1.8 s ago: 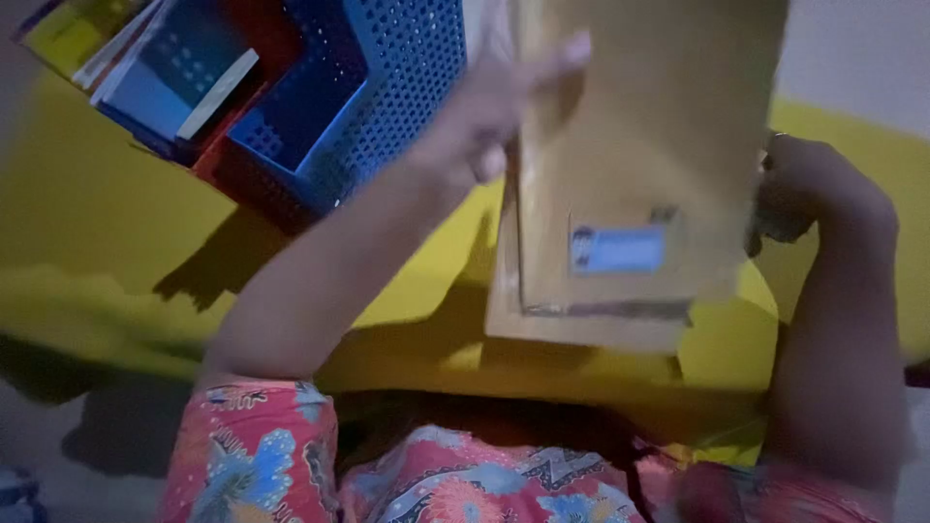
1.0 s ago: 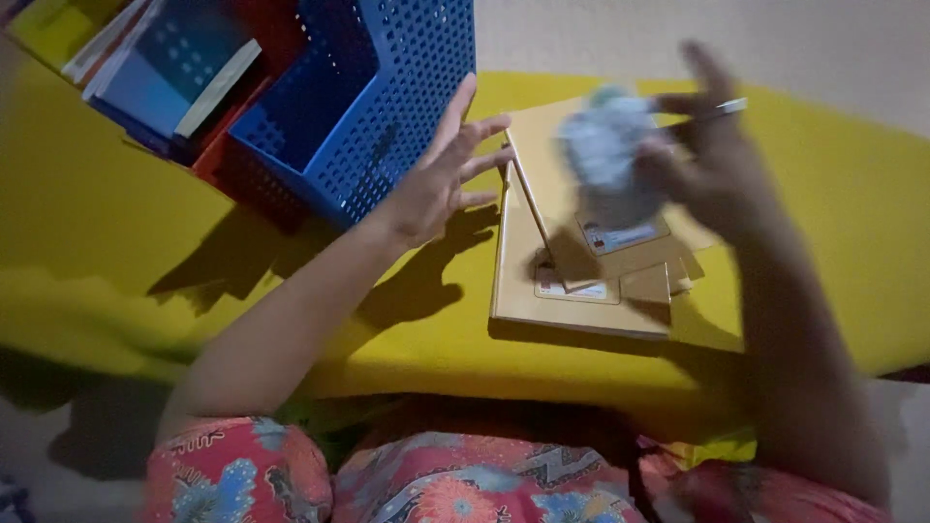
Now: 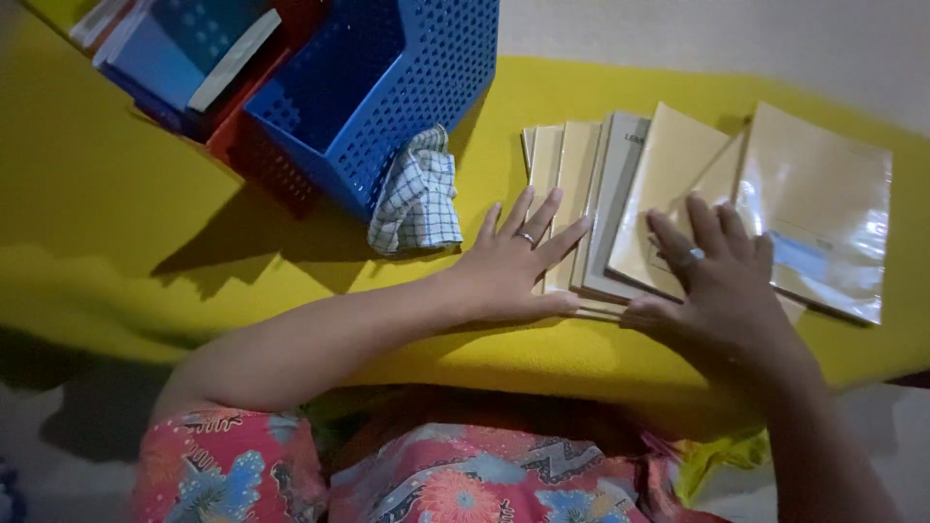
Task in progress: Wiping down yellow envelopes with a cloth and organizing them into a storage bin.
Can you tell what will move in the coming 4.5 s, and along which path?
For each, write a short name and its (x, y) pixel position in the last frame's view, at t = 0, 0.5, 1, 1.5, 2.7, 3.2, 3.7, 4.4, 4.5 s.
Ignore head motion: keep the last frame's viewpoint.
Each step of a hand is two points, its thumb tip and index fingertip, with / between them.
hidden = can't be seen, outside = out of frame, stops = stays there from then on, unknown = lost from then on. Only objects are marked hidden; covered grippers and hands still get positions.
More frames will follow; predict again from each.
yellow notebook with blue label: (814, 211) (856, 202) (861, 242) (861, 242) (861, 242) (861, 242) (777, 254) (619, 200) (616, 201)
yellow notebook with red-lettered label: (727, 218) (770, 187) (767, 239) (774, 257) (774, 257) (798, 259) (806, 232) stops
yellow notebook with white label: (671, 189) (699, 152) (705, 153) (724, 164) (706, 187) (731, 173) (724, 159) stops
gray booklet: (619, 196) (650, 159) (638, 163) (648, 156) (637, 169) (669, 127) stops
yellow notebook: (580, 174) (604, 159) (599, 94) stops
yellow notebook: (546, 167) (570, 152) (547, 173) (536, 171) (516, 112) stops
left hand: (573, 312)/(583, 222) (606, 270)/(596, 182) (580, 320)/(581, 207) (576, 312)/(551, 197) (583, 299)/(598, 205) (592, 295)/(595, 191) (583, 250)/(595, 171) (557, 209)/(549, 188) (564, 213)/(565, 212)
right hand: (621, 312)/(649, 216) (660, 262)/(706, 178) (627, 278)/(653, 192) (589, 280)/(605, 205) (601, 268)/(620, 206) (659, 261)/(701, 181) (668, 292)/(685, 246) (433, 181)/(452, 130) (436, 174)/(451, 139)

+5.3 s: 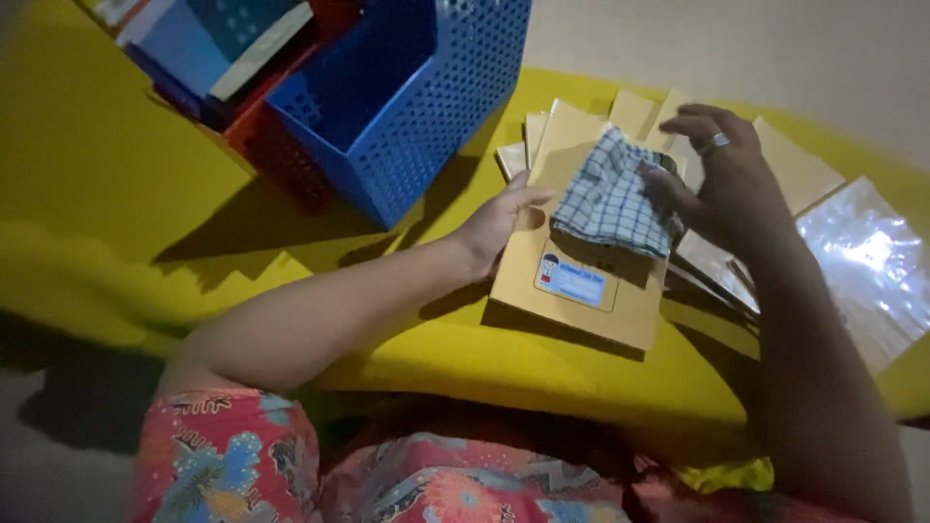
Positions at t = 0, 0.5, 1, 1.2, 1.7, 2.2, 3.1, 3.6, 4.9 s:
checkered cloth: (616, 196) (533, 254) (544, 214) (561, 208) (546, 186) (566, 154) (625, 157) (590, 318) (507, 275)
yellow notebook with blue label: (589, 232) (587, 220) (582, 224) (581, 223) (582, 231) (584, 244) (580, 221) (583, 210) (593, 209)
left hand: (550, 193)/(564, 173) (515, 155)/(572, 172) (512, 153)/(566, 175) (520, 158)/(570, 181) (501, 141)/(566, 158) (520, 146)/(563, 161) (531, 150)/(555, 133) (527, 149)/(546, 126) (507, 133)/(571, 134)
right hand: (656, 175)/(676, 128) (516, 298)/(518, 215) (553, 238)/(571, 188) (561, 235)/(561, 185) (541, 234)/(550, 167) (532, 207)/(522, 152) (628, 216)/(608, 165) (615, 344)/(562, 343) (544, 308)/(496, 290)

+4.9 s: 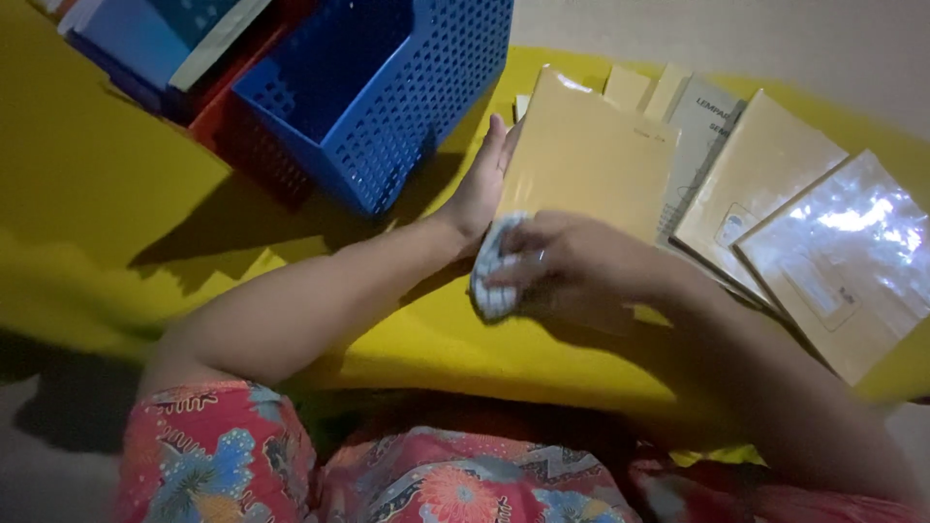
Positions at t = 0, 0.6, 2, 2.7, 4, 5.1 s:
checkered cloth: (498, 267) (514, 231) (604, 245) (608, 166) (569, 165) (538, 149)
yellow notebook with blue label: (584, 196) (573, 215) (569, 209) (581, 218) (561, 225) (562, 235)
left hand: (492, 117)/(561, 117) (492, 115)/(562, 118) (526, 147)/(543, 117) (573, 196)/(582, 120) (511, 139)/(544, 138) (499, 121)/(541, 135)
right hand: (537, 300)/(487, 283) (540, 268)/(499, 249) (638, 265)/(587, 257) (592, 184)/(620, 91) (552, 210)/(552, 153) (528, 216)/(515, 152)

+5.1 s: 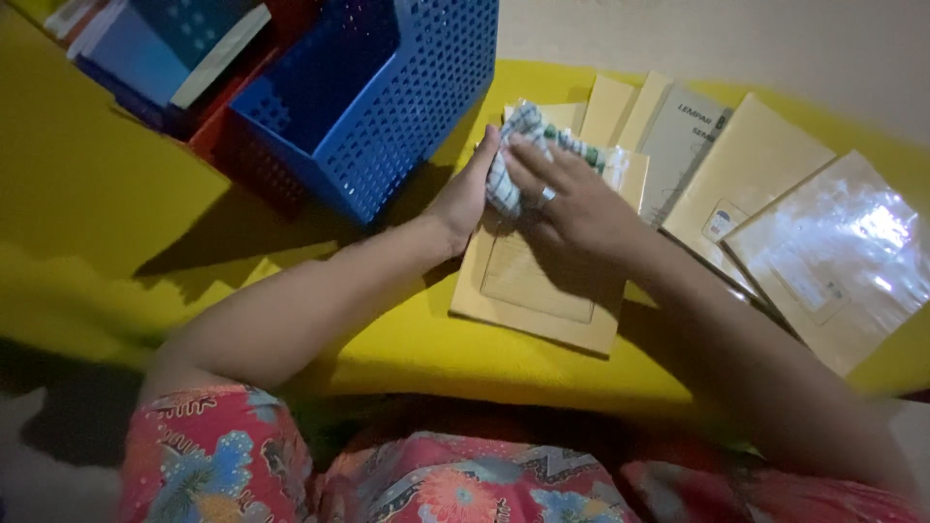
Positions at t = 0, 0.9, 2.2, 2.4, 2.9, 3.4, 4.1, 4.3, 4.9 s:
checkered cloth: (526, 157) (583, 307) (509, 301) (502, 232) (517, 199) (567, 154) (574, 191) (546, 268) (562, 163)
yellow notebook with blue label: (552, 240) (551, 224) (551, 218) (548, 222) (547, 233) (546, 229) (546, 225) (541, 219) (540, 232)
left hand: (487, 131)/(530, 144) (503, 140)/(518, 113) (489, 129)/(534, 124) (476, 120)/(534, 121) (472, 122)/(530, 126) (504, 146)/(515, 117) (491, 138)/(514, 113) (484, 140)/(505, 117) (533, 174)/(538, 102)
right hand: (518, 222)/(503, 160) (612, 334)/(564, 341) (550, 332)/(502, 336) (532, 268)/(490, 253) (540, 236)/(492, 216) (583, 199)/(557, 135) (592, 236)/(546, 193) (579, 306)/(531, 287) (553, 214)/(554, 141)

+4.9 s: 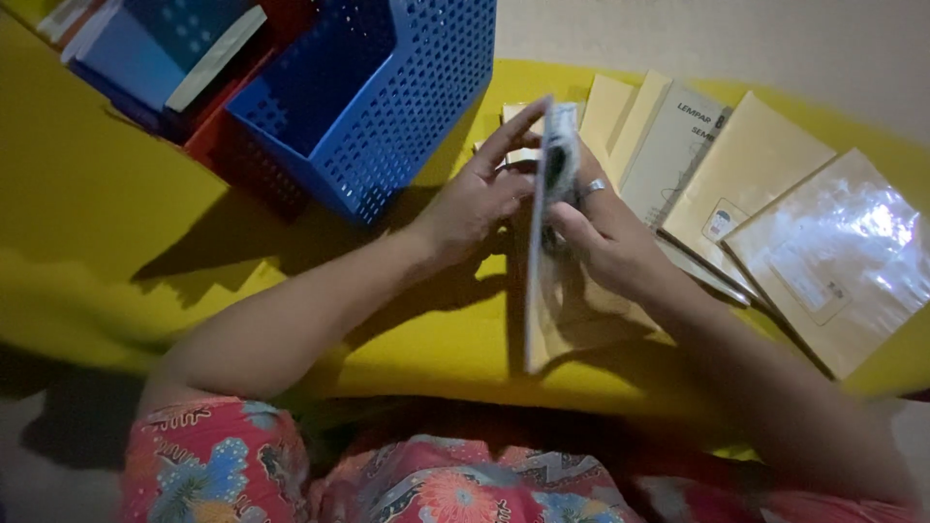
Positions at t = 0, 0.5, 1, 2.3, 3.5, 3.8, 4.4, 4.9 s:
checkered cloth: (562, 163) (801, 95) (613, 120) (519, 155) (595, 225) stops
yellow notebook with blue label: (541, 232) (666, 206) (552, 204) (549, 227) (301, 98) (91, 58) (301, 72) (288, 80)
left hand: (533, 174)/(538, 101) (537, 178)/(493, 100) (494, 134)/(533, 138) (472, 121)/(540, 140) (158, 183)/(133, 53) (165, 113)/(48, 38) (244, 41)/(245, 19) (231, 6)/outside
right hand: (554, 214)/(554, 140) (713, 185)/(718, 155) (635, 123)/(644, 82) (523, 214)/(491, 166) (630, 253)/(576, 224) (631, 258)/(579, 220) (634, 250)/(578, 223) (628, 249)/(579, 217)

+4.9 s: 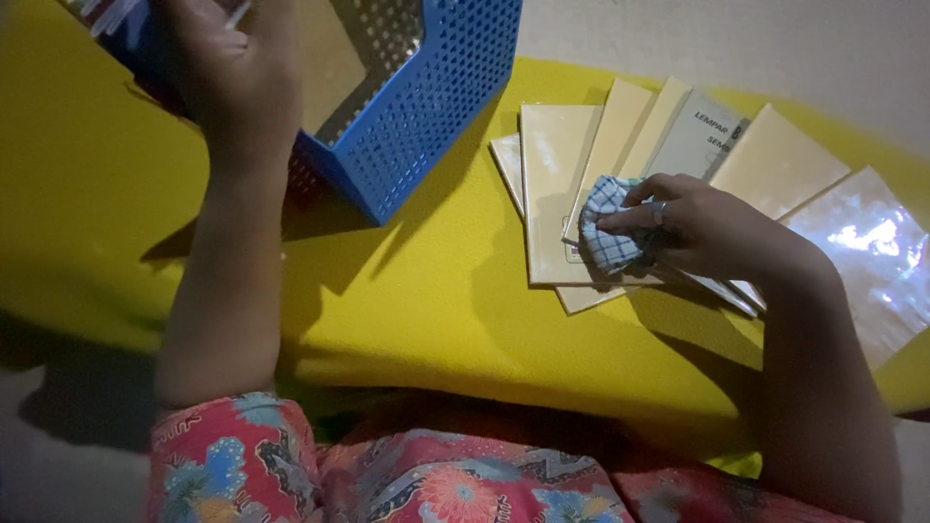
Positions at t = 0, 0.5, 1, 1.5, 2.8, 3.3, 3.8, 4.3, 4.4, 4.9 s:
checkered cloth: (613, 225) (614, 226) (620, 216) (849, 258) (606, 164) (543, 216) (607, 190) (615, 239) (599, 305) (536, 266)
yellow notebook with blue label: (320, 65) (299, 74) (286, 56) stops
yellow notebook with red-lettered label: (860, 259) (860, 259) (860, 259) (831, 261) (570, 195) (589, 189) (568, 194) (570, 192) stops
left hand: outside (243, 3)/outside (567, 224)/(603, 176) (573, 238)/(598, 199) (538, 150)/(544, 118) (528, 153)/(543, 115) (523, 146)/(534, 114) (522, 146)/(537, 115) stops
right hand: (645, 254)/(597, 219) (649, 253)/(601, 220) (645, 238)/(619, 177) (879, 282)/(880, 256) (620, 165)/(620, 111) (553, 277)/(527, 221) (629, 191)/(605, 166) (636, 256)/(605, 240) (607, 318)/(572, 306) (563, 282)/(515, 263)

